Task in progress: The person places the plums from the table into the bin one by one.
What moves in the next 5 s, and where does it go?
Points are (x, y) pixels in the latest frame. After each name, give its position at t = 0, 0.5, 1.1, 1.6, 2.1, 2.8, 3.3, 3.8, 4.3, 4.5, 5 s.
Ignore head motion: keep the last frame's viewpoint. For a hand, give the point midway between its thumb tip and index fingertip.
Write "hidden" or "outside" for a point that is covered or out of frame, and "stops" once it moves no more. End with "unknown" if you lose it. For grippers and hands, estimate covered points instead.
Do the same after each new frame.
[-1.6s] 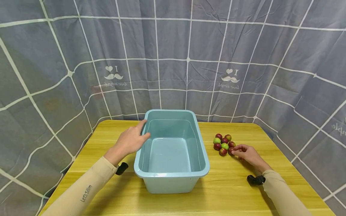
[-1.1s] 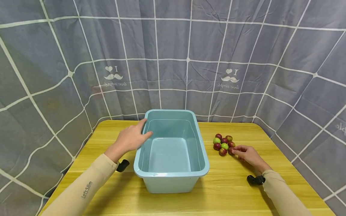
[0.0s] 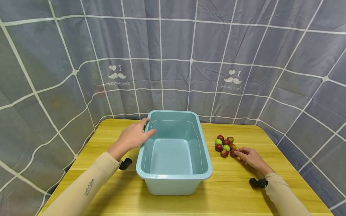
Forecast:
dark red plum: (234, 154) (233, 153) (233, 152) (232, 148) (233, 145) (229, 137) (225, 131) (218, 122) (212, 116) (210, 114) (203, 110)
right hand: (233, 152) (233, 153) (233, 152) (233, 148) (232, 144) (230, 137) (225, 131) (218, 123) (212, 116) (211, 114) (203, 110)

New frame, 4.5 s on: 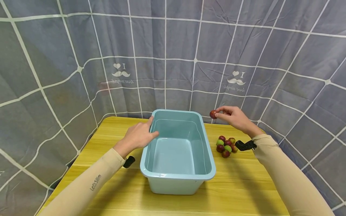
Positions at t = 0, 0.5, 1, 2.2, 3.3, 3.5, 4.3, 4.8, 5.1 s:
dark red plum: (214, 114) (207, 110) (199, 108) (182, 112) (176, 122) (176, 122) (169, 143) stops
right hand: (214, 114) (207, 110) (198, 108) (180, 112) (173, 122) (173, 123) (175, 123) (180, 122) (183, 122)

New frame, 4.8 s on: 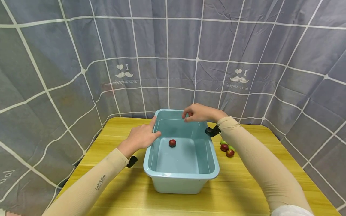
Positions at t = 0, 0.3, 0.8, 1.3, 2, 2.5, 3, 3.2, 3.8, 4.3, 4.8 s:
right hand: (182, 121) (185, 121) (195, 121) (206, 122) (218, 124) (226, 126) (231, 130) (233, 131) (236, 136) (238, 138) (240, 141)

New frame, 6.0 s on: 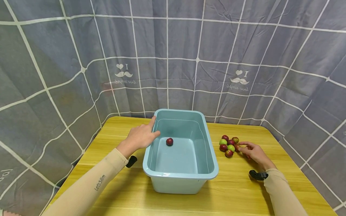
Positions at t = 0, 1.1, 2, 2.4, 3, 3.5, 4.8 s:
red and yellow plum: (237, 148) (237, 147) (238, 147) (237, 146) (236, 140) (235, 133) (224, 117)
right hand: (238, 146) (236, 147) (237, 147) (237, 146) (236, 140) (235, 133) (224, 118)

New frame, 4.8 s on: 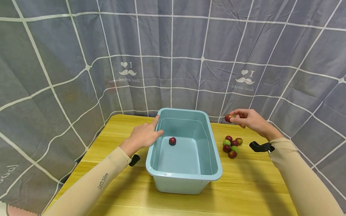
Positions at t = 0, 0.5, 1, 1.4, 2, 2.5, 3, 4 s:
red and yellow plum: (229, 118) (220, 114) (211, 112) (204, 112) (196, 114) (189, 116) (187, 118) (194, 142)
right hand: (228, 118) (220, 114) (210, 112) (203, 113) (194, 115) (187, 116) (185, 118) (193, 116)

